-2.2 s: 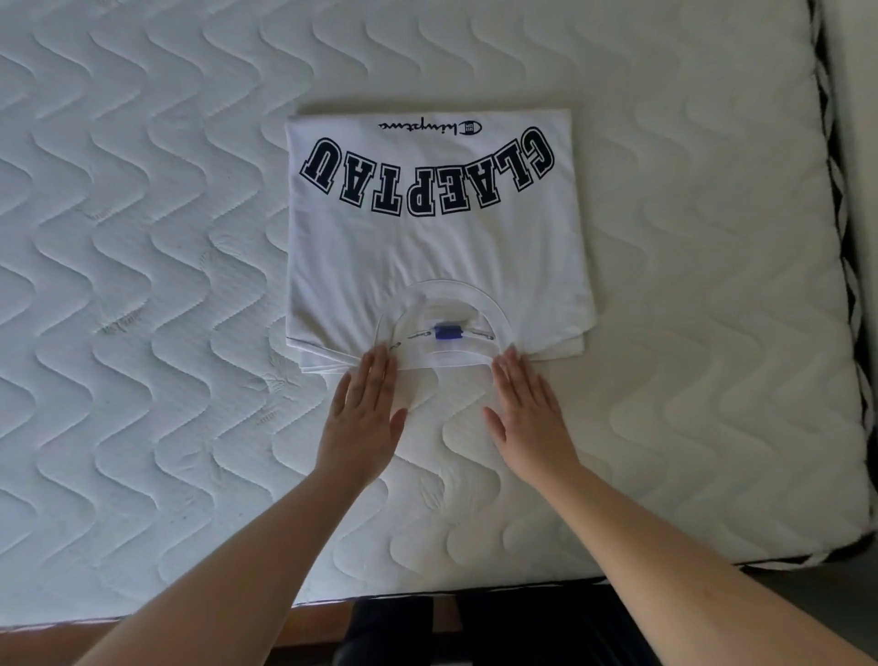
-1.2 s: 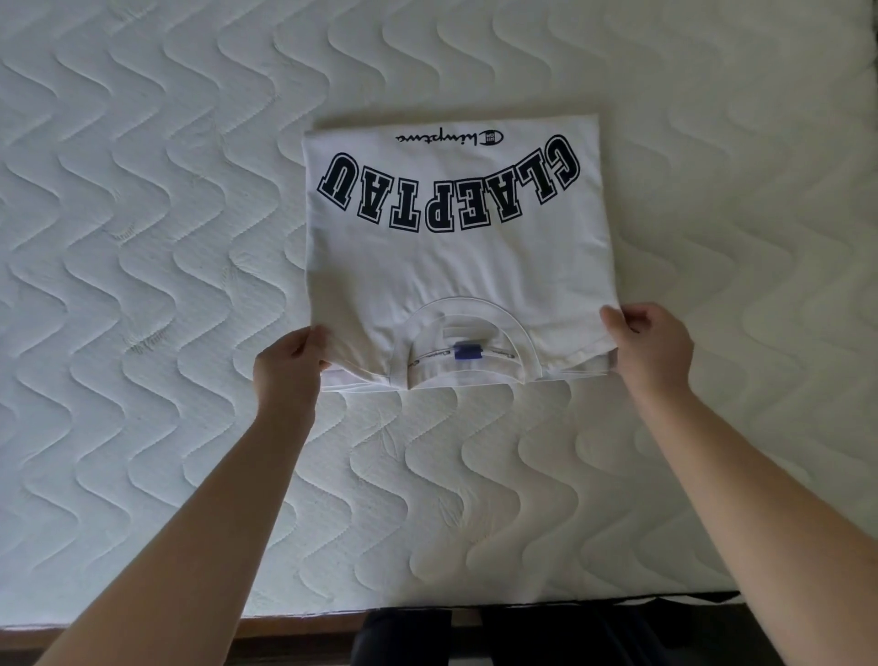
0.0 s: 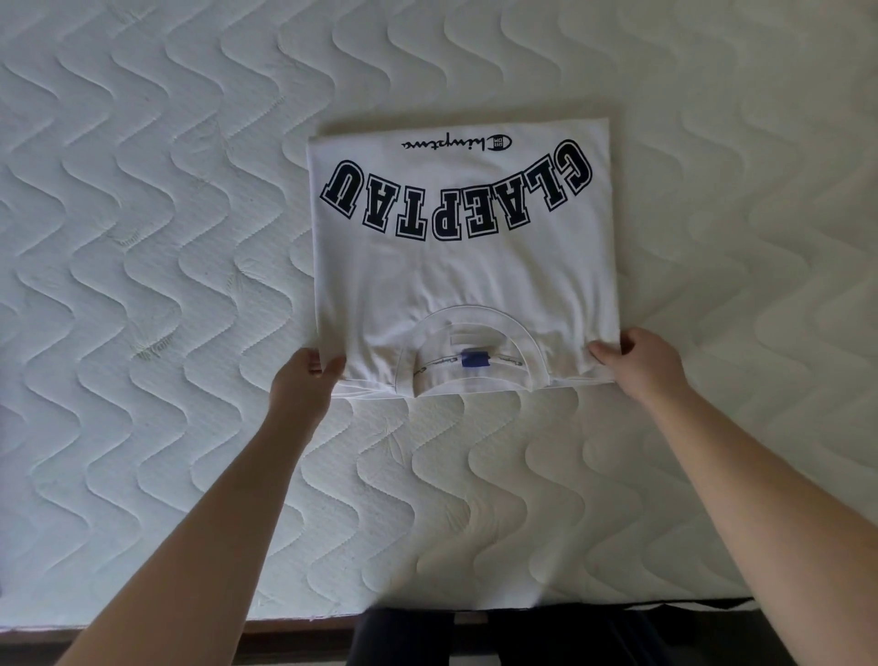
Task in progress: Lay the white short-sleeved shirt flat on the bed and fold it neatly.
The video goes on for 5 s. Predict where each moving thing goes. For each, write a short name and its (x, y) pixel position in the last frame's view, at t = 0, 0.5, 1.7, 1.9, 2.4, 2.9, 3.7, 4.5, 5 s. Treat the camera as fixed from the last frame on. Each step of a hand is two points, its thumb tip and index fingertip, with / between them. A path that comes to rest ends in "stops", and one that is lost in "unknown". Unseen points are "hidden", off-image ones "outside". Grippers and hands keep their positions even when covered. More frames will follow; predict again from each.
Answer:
white T-shirt with black CLAEPTAU lettering: (464, 258) (465, 274) (452, 417) (418, 413) (380, 385) (369, 377) (394, 376) (378, 389) (370, 395)
left hand: (341, 355)/(332, 365) (341, 375)/(343, 372) (306, 326)/(310, 317) (293, 284)/(299, 275) (287, 226)/(287, 219) (212, 298)/(218, 274) (237, 551)/(236, 534) (315, 486)/(307, 477) (313, 492)/(330, 482)
right hand: (591, 341)/(604, 349) (597, 368)/(599, 384) (407, 564)/(412, 576) (350, 559)/(352, 572) (265, 509)/(281, 522) (307, 446)/(303, 451) (310, 251)/(313, 215) (305, 279)/(331, 249) (319, 286)/(342, 278)

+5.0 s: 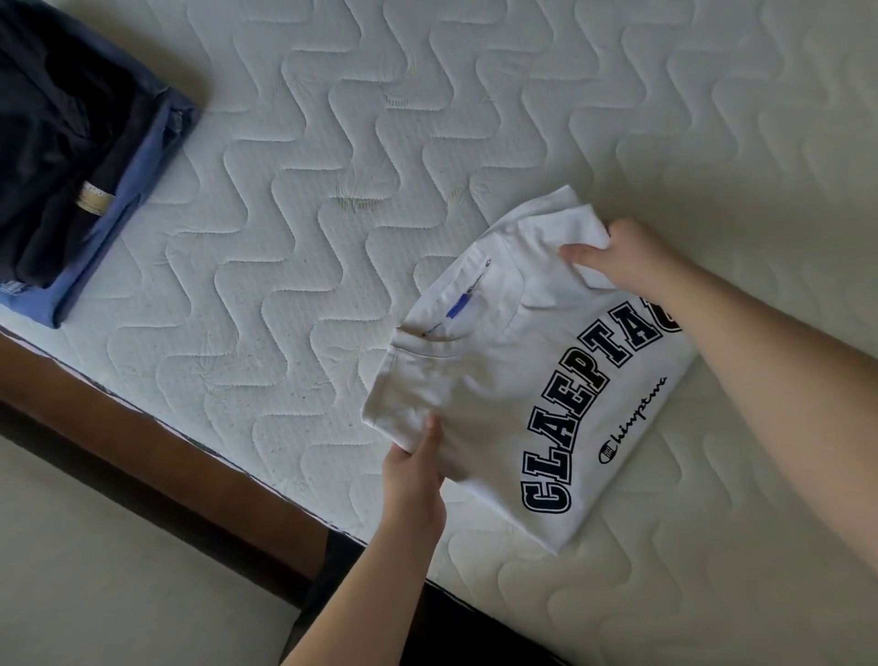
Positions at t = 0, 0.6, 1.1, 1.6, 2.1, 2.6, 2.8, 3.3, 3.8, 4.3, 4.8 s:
white T-shirt with black CLAEPTAU lettering: (530, 364) (587, 372) hidden hidden hidden hidden hidden hidden hidden hidden hidden
left hand: (442, 414)/(442, 414) (386, 368)/(402, 351) unknown
right hand: (558, 247)/(576, 253) (829, 363)/(763, 345) unknown

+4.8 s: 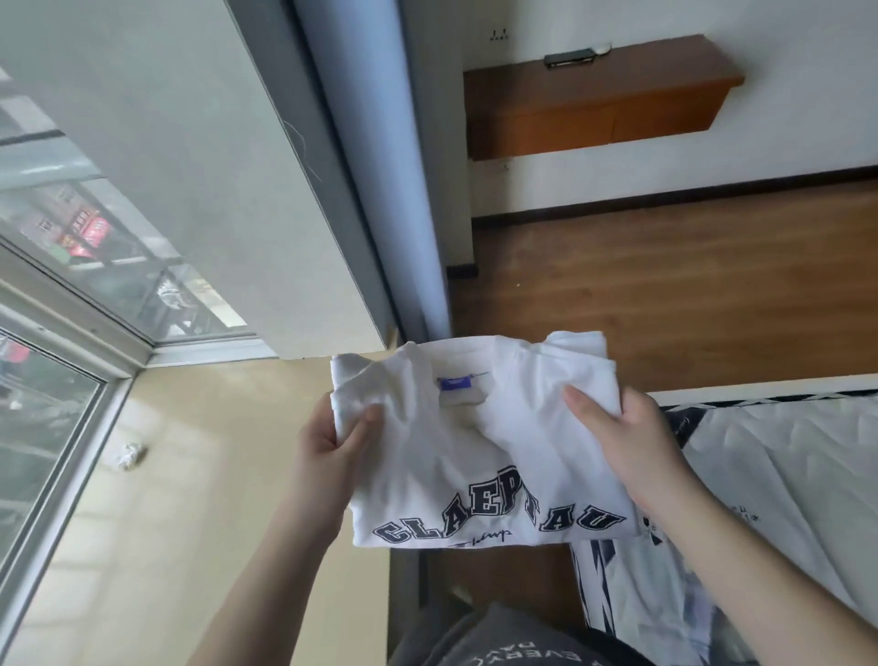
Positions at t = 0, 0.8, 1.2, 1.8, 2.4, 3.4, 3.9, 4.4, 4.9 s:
white T-shirt with black CLAEPTAU lettering: (483, 445) (503, 228) (572, 179) (689, 157) (713, 171) (795, 309) (815, 354) (791, 381) (767, 414)
left hand: (376, 410)/(379, 405) (455, 192)/(458, 194) (534, 142)/(537, 145) (690, 110)/(695, 111) (770, 114)/(784, 115) outside outside outside (872, 422)/(876, 430)
right hand: (567, 389)/(563, 396) (579, 219)/(585, 219) (639, 186)/(640, 178) (752, 166)/(751, 172) (750, 187)/(740, 201) (767, 344)/(770, 340) (737, 367)/(748, 359) (711, 383)/(731, 380) (699, 423)/(699, 425)

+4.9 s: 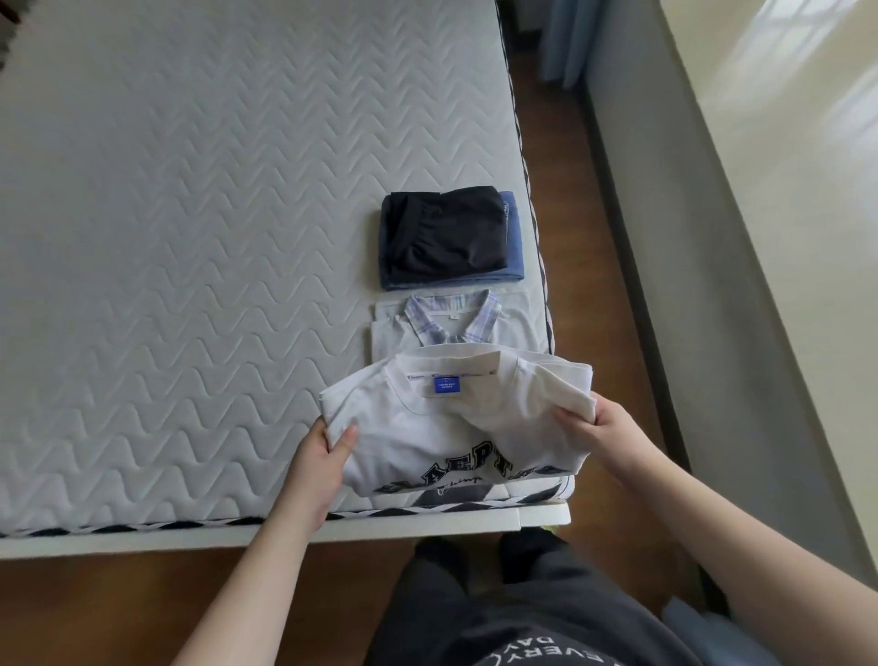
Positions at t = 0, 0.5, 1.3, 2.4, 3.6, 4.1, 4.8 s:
white T-shirt with black CLAEPTAU lettering: (458, 430) (451, 389) (459, 378) (459, 368) stops
left hand: (354, 422)/(356, 414) (366, 364)/(368, 354) (382, 317)/(381, 316) (389, 412)/(384, 412) (433, 407)/(432, 384) (435, 413)/(421, 387) (430, 354)/(419, 327)
right hand: (554, 408)/(547, 409) (535, 372)/(530, 376) (523, 319)/(518, 316) (521, 385)/(537, 391) (477, 407)/(477, 380) (487, 406)/(499, 379) (481, 347)/(493, 321)

